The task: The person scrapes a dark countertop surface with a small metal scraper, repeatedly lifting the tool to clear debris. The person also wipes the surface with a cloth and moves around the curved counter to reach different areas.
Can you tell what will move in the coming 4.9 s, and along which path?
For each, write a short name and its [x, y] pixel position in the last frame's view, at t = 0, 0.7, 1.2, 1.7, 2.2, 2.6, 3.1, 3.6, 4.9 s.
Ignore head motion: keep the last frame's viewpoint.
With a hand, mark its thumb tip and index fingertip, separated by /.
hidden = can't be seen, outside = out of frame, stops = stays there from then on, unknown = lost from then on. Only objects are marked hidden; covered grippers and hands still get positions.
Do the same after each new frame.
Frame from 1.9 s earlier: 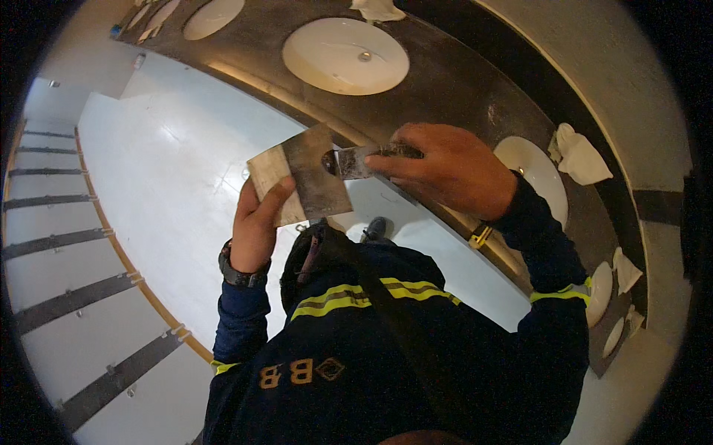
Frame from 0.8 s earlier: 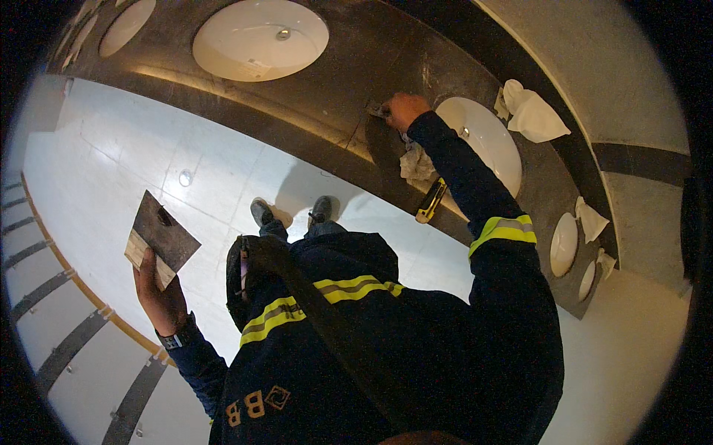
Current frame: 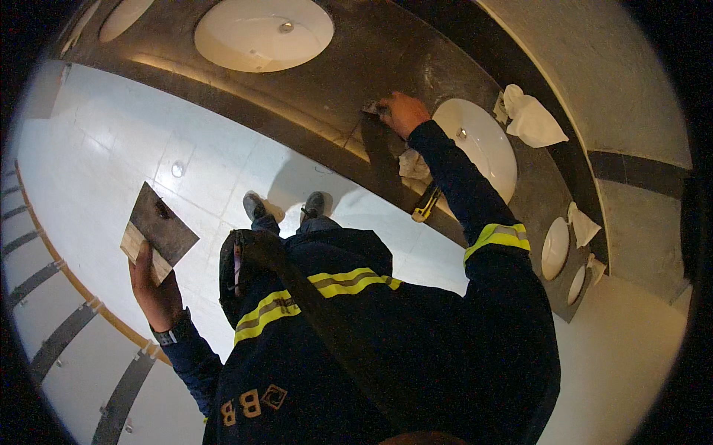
small metal putty knife with dark handle: [377, 109] [384, 120] [383, 97] [375, 108] [361, 130] [383, 128] [364, 134] [368, 135] [362, 137]
right hand: [385, 117]/[383, 101] [387, 126]/[387, 114] [390, 99]/[391, 96] [381, 110]/[385, 111] [364, 135]/[370, 135] [391, 122]/[391, 133] [375, 143]/[371, 131] [374, 143]/[377, 135] [363, 148]/[370, 134]

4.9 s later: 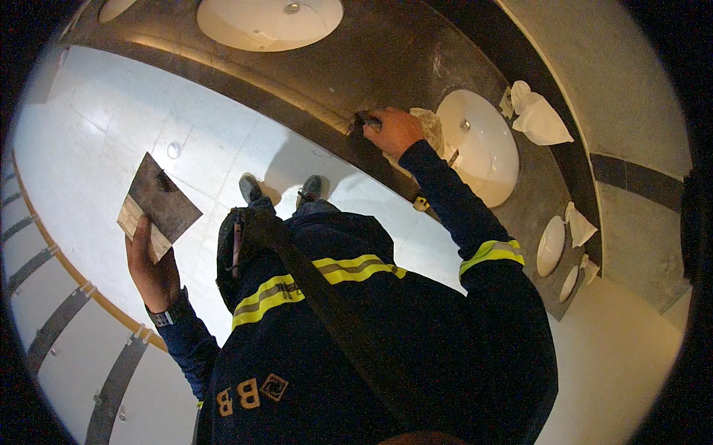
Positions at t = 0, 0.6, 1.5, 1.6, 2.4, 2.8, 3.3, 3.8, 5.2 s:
wide metal scraper with wooden grip: [158, 207] [157, 207] [159, 206] [159, 207] [176, 183] [223, 152] [213, 166] [140, 195] [140, 209]
small metal putty knife with dark handle: [369, 119] [350, 151] [366, 121] [364, 123] [335, 131] [292, 137] [305, 122] [364, 149] [348, 142]
left hand: [163, 233]/[145, 211] [162, 234]/[143, 210] [159, 229]/[140, 209] [159, 230]/[140, 210] [163, 205]/[166, 186] [192, 166]/[208, 132] [194, 178]/[198, 149] [148, 220]/[128, 200] [146, 237]/[126, 213]
right hand: [370, 130]/[377, 117] [352, 164]/[358, 149] [365, 133]/[374, 118] [362, 135]/[372, 120] [340, 152]/[328, 128] [316, 175]/[294, 139] [371, 133]/[309, 121] [374, 161]/[368, 144] [349, 152]/[359, 139]

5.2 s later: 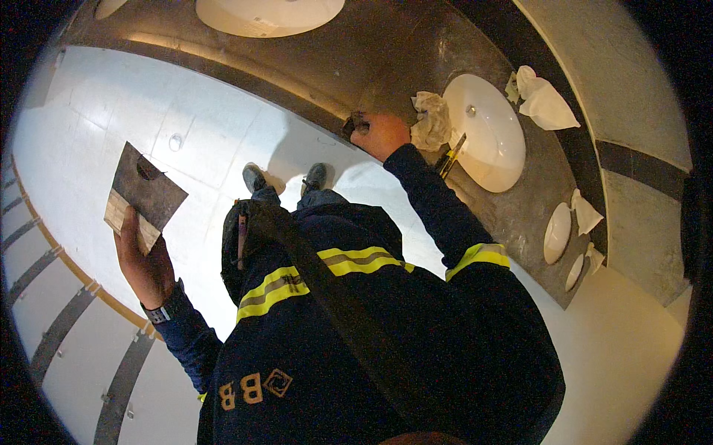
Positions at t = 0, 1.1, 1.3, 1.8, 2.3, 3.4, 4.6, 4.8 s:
wide metal scraper with wooden grip: [144, 197] [144, 195] [144, 197] [146, 195] [147, 194] [166, 170] [140, 186] [140, 186]
small metal putty knife with dark handle: [355, 126] [366, 123] [369, 108] [355, 125] [345, 146] [399, 68] [401, 57] [402, 65]
left hand: [151, 226]/[129, 201] [150, 222]/[130, 201] [153, 222]/[131, 202] [156, 224]/[133, 198] [155, 220]/[133, 197] [154, 190]/[156, 168] [136, 199]/[136, 186] [143, 201]/[137, 190]
right hand: [357, 135]/[366, 123] [378, 137]/[384, 127] [374, 117]/[384, 107] [354, 136]/[366, 122] [343, 157]/[352, 143] [395, 72]/[408, 69] [411, 63]/[402, 51] [412, 71]/[400, 58]

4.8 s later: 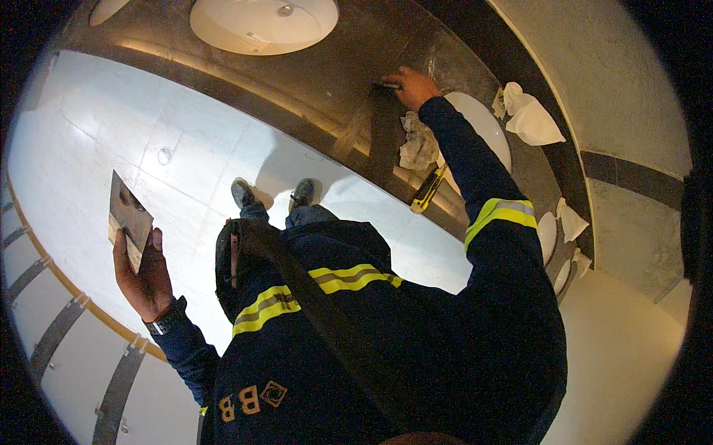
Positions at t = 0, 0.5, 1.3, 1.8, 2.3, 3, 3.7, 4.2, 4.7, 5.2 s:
wide metal scraper with wooden grip: [129, 220] [129, 218] [130, 216] [131, 209] [130, 211] [287, 113] [203, 139] [165, 182] [169, 175] [171, 174]
small metal putty knife with dark handle: [389, 85] [396, 98] [410, 84] [414, 84] [394, 79] [436, 60] [416, 65] [413, 54] [411, 49] [409, 59]
left hand: [133, 237]/[126, 223] [139, 236]/[127, 221] [138, 232]/[128, 219] [141, 227]/[130, 212] [148, 228]/[131, 215] [272, 122]/[254, 108] [201, 172]/[180, 149] [171, 213]/[152, 189] [172, 208]/[157, 178] [174, 207]/[159, 175]
right hand: [399, 91]/[387, 77] [405, 103]/[392, 91] [406, 87]/[405, 77] [407, 82]/[412, 76] [403, 95]/[398, 81] [471, 87]/[447, 58] [432, 82]/[419, 63] [422, 65]/[418, 53] [420, 57]/[415, 46] [421, 71]/[414, 60]

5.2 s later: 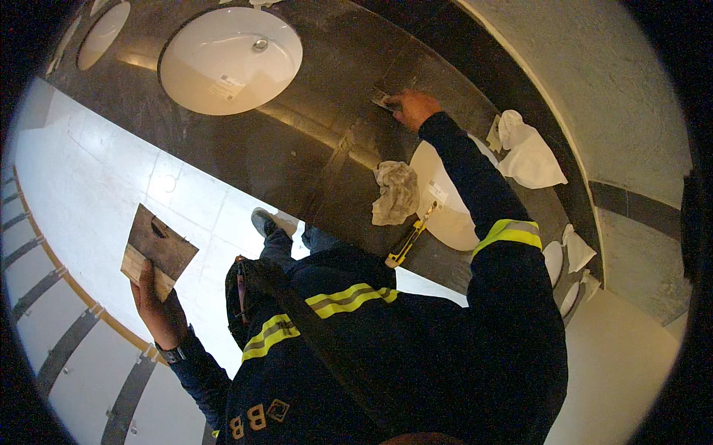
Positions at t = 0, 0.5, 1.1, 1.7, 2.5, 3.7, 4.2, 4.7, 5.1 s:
small metal putty knife with dark handle: [385, 101] [374, 111] [389, 99] [385, 90] [354, 135] [384, 88] [376, 99] [368, 117] [394, 99]
right hand: [398, 113]/[391, 100] [384, 119]/[376, 107] [390, 105]/[389, 94] [393, 97]/[388, 89] [365, 145]/[359, 136] [400, 91]/[386, 80] [390, 101]/[377, 91] [387, 121]/[371, 109] [402, 110]/[397, 100]

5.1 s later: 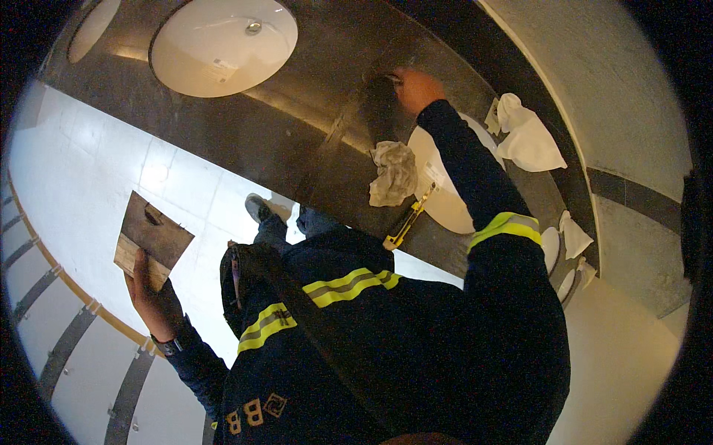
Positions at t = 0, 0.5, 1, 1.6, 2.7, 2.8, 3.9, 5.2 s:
wide metal scraper with wooden grip: [153, 239] [152, 236] [152, 238] [153, 237] [199, 173] [199, 168] [101, 277] [113, 300]
small metal putty knife with dark handle: [392, 77] [387, 67] [367, 92] [350, 118] [298, 132] [271, 134] [409, 54] [359, 112]
left hand: [159, 267]/[140, 243] [157, 263]/[140, 240] [157, 264]/[141, 241] [158, 265]/[140, 242] [172, 191]/[187, 167] [173, 187]/[189, 158] [117, 284]/[108, 272] [116, 313]/[114, 298]
right hand: [401, 88]/[395, 78] [393, 72]/[390, 65] [379, 99]/[372, 88] [360, 129]/[359, 120] [294, 140]/[287, 131] [280, 153]/[274, 130] [411, 57]/[414, 43] [366, 110]/[367, 95]

